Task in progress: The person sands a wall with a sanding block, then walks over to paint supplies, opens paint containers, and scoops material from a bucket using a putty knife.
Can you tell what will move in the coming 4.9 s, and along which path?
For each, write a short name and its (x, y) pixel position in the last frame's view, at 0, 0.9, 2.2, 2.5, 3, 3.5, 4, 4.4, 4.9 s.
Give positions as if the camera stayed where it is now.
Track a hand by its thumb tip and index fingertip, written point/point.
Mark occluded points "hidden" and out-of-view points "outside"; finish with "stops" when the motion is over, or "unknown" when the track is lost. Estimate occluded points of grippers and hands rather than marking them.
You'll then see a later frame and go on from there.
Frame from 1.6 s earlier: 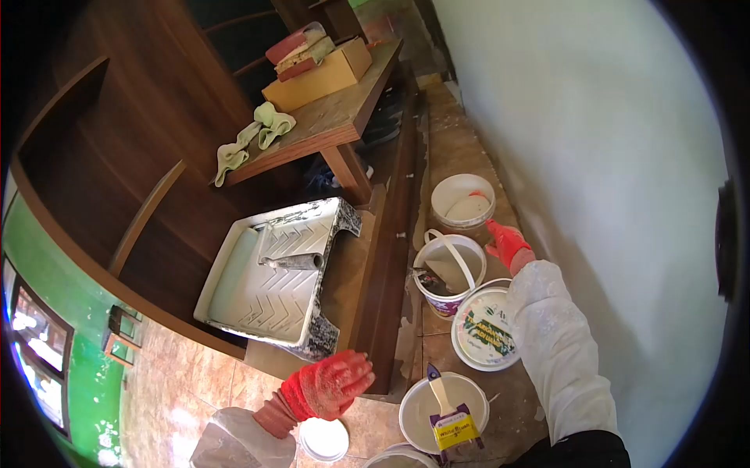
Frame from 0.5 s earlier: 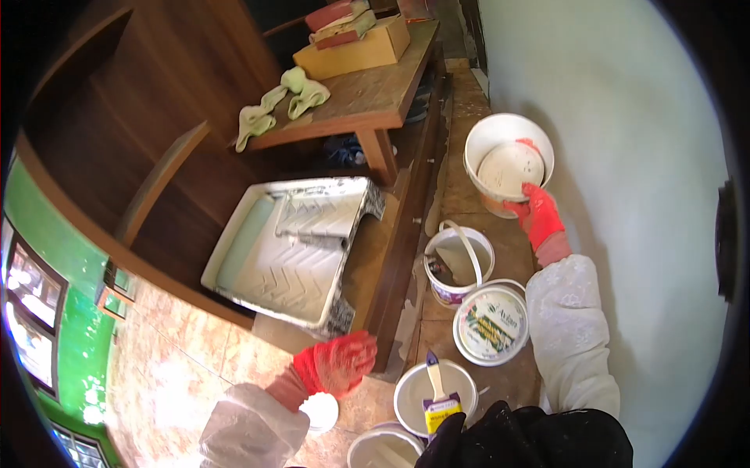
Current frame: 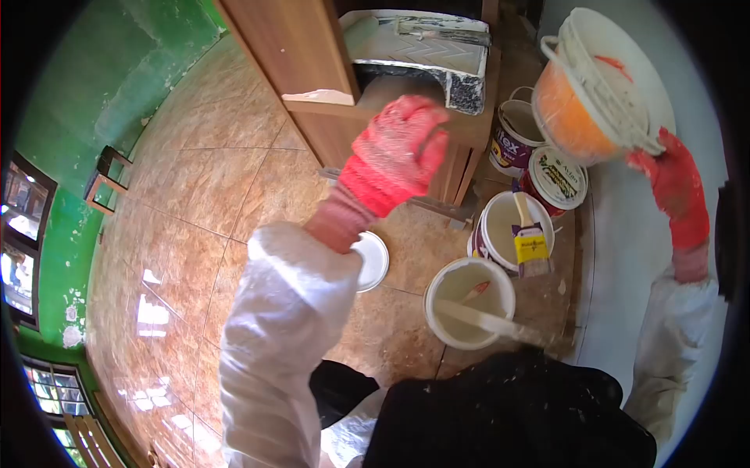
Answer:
white bucket with orange plastic liner: (598, 91) (300, 328) (292, 312) (294, 312) (295, 308) (289, 301) stops
plain white paint-smeared lid: (612, 96) (300, 331) (294, 317) (292, 320) (275, 312) (281, 321) (309, 366) (359, 358) (364, 351)
left hand: (440, 139)/(447, 118) (245, 336)/(238, 328) (276, 342)/(262, 332) (276, 342)/(264, 331) (271, 337)/(257, 326) (258, 347)/(253, 339) (280, 393)/(273, 381) (325, 364)/(332, 365) (326, 363)/(317, 353)
right hand: (647, 144)/(642, 126) (330, 331)/(324, 323) (290, 304)/(294, 291) (292, 311)/(294, 300) (270, 305)/(271, 291) (311, 348)/(293, 345) (331, 265)/(327, 253) (369, 238)/(383, 231) (382, 220)/(387, 218)

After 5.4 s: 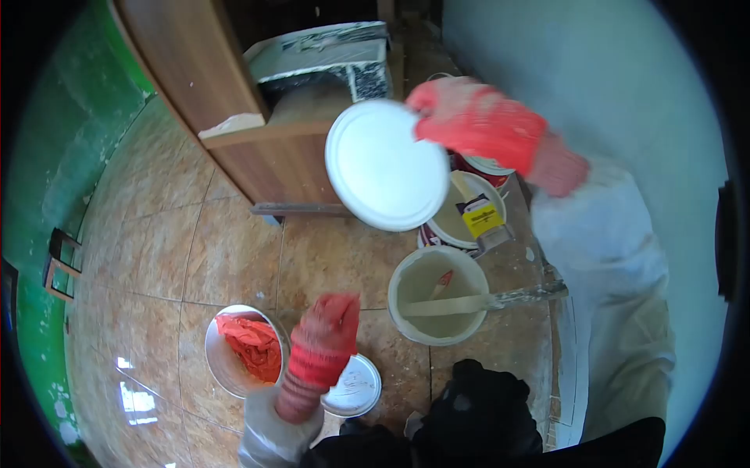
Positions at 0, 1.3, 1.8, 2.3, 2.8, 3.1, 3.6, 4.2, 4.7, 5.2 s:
white lid with printed label: (387, 165) (475, 198) (469, 204) (466, 212) (469, 210) (475, 201) stops
paintbrush in yellow and purple sleeve: (477, 211) (447, 202) (465, 208) (467, 209) (470, 208) (476, 196) stops
left hand: (354, 308)/(354, 297) (421, 164)/(416, 171) (436, 182)/(432, 193) (447, 184)/(433, 196) (450, 183)/(438, 186) (459, 180)/(434, 176) (401, 275)/(387, 250) (296, 339)/(285, 326) (363, 278)/(361, 266) (453, 163)/(452, 151)
right hand: (425, 135)/(419, 116) (496, 246)/(488, 232) (518, 224)/(526, 203) (490, 195)/(494, 180) (482, 210)/(492, 190) (488, 192)/(492, 176) (493, 195)/(496, 177) (519, 185)/(518, 167) (543, 167)/(537, 148) (489, 102)/(487, 94)

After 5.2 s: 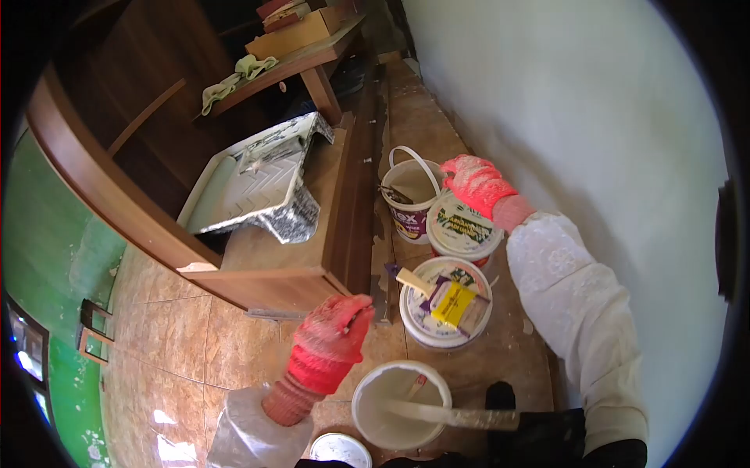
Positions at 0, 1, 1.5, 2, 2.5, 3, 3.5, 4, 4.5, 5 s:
wide red putty knife: hidden (419, 187) (419, 187) (419, 187) (417, 180) (418, 176) (424, 162) (425, 160) (429, 159) (421, 157)
slim paint-stained metal tool: (395, 194) (401, 182) (409, 178) (411, 173) (411, 163) (413, 157) (415, 162) (402, 174) stops
left hand: (369, 316)/(367, 302) (391, 181)/(382, 188) (393, 187)/(383, 193) (390, 183)/(383, 189) (387, 179)/(384, 183) (387, 176)/(381, 180) (393, 191)/(386, 194) (393, 206)/(383, 209) (387, 214)/(380, 214) (388, 218)/(375, 216)
right hand: (446, 183)/(445, 170) (439, 174)/(446, 153) (443, 175)/(448, 154) (445, 174)/(444, 155) (429, 196)/(432, 185) (428, 188)/(434, 173) (441, 160)/(447, 158) (442, 161)/(448, 157) (448, 161)/(454, 160) (440, 161)/(448, 157)

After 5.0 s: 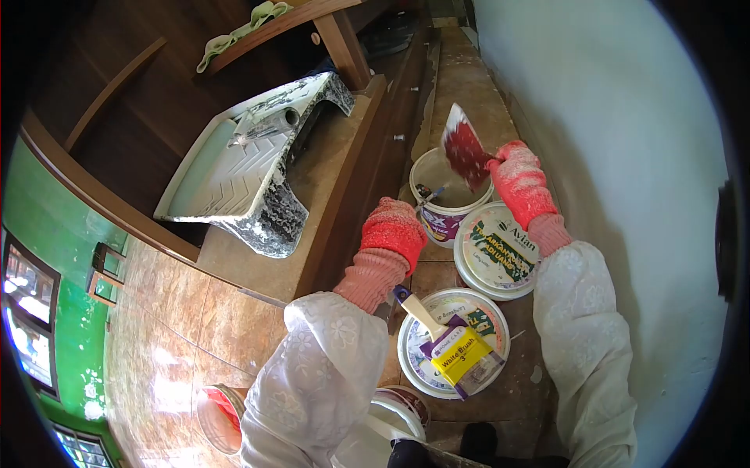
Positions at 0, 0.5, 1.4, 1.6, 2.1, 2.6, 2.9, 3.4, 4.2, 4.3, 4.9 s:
wide red putty knife: (466, 150) (466, 157) (471, 176) (473, 179) (479, 177) (475, 175) stops
left hand: (408, 225)/(393, 217) (406, 228)/(394, 220) (386, 232)/(378, 229) (391, 231)/(381, 224) (396, 221)/(389, 207) (405, 223)/(400, 204) (416, 220)/(411, 208) (409, 225)/(404, 209) (408, 223)/(404, 205) (406, 217)/(401, 205) (455, 217)/(429, 191)
right hand: (490, 162)/(501, 158) (491, 164)/(498, 156) (515, 181)/(510, 168) (519, 187)/(510, 175) (520, 183)/(515, 171) (509, 158)/(516, 171) (504, 162)/(514, 182) (512, 181)/(506, 168) (510, 154)/(522, 155) (510, 152)/(519, 147) (453, 220)/(448, 185)

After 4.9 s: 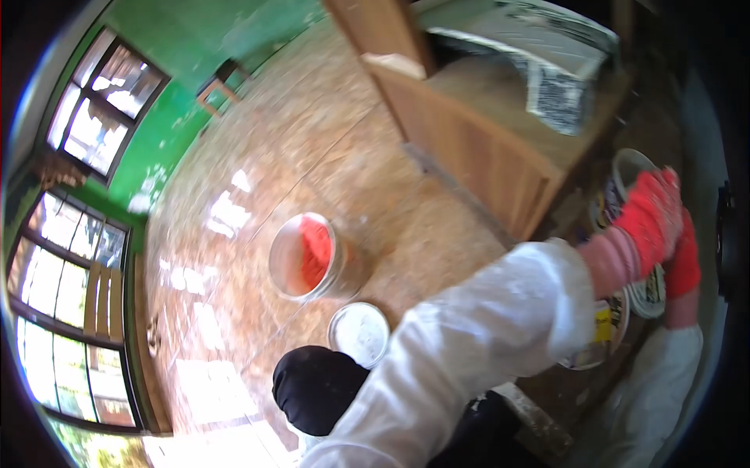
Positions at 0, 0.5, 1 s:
left hand: (669, 215)/(663, 182) (441, 308)/(449, 295) (276, 262)/(271, 260)
right hand: (664, 215)/(664, 189) (656, 231)/(657, 216) (661, 343)/(675, 306)

